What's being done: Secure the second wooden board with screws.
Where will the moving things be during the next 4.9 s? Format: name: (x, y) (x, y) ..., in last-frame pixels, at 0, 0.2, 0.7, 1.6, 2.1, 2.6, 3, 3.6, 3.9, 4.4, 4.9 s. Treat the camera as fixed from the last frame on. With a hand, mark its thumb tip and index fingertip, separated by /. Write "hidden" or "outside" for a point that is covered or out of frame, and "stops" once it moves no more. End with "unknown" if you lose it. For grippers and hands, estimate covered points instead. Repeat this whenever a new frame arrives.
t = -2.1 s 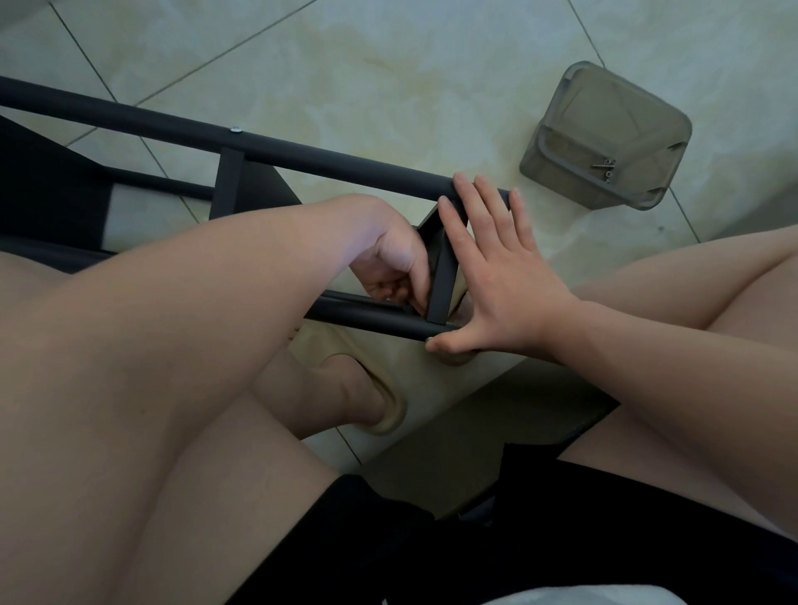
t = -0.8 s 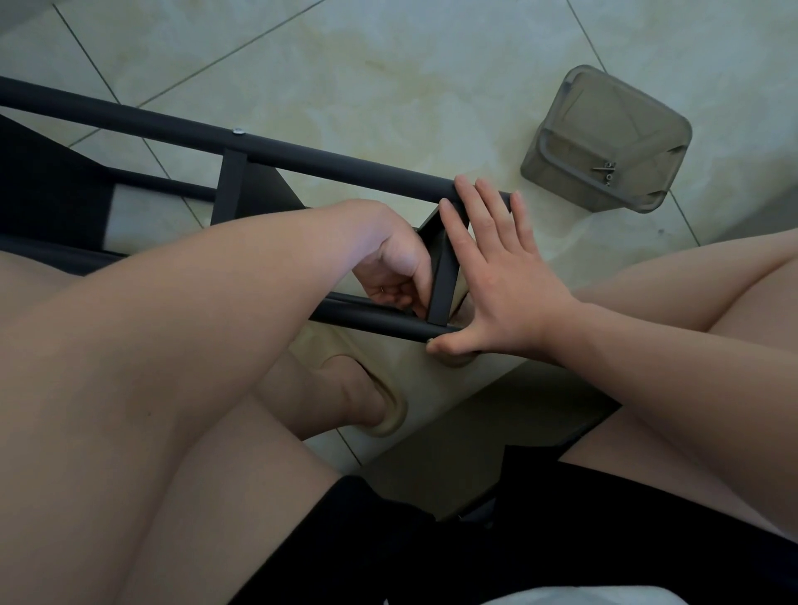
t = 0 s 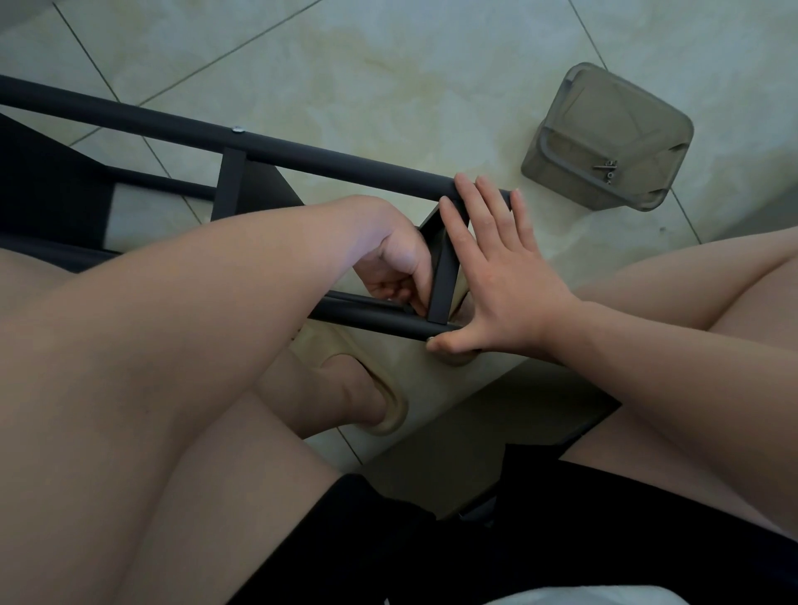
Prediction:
black three-tier shelf rack: (232, 192) (231, 190) (231, 192) (231, 191) (231, 191) (221, 169) (189, 77) (238, 137) (263, 143) (256, 113) (262, 128)
left hand: (423, 313)/(428, 314) (417, 308)/(426, 309) (425, 312)/(430, 314) (423, 311)/(427, 314) (423, 312)/(428, 314) (418, 242)/(425, 242) (365, 113)/(348, 143) (269, 54)/(264, 32) (272, 1)/outside outside outside
right hand: (422, 337)/(450, 199) (423, 337)/(451, 199) (422, 336)/(451, 197) (423, 337)/(450, 198) (422, 339)/(450, 199) (432, 295)/(438, 151) (432, 112)/(418, 18) (420, 19)/outside outside outside outside

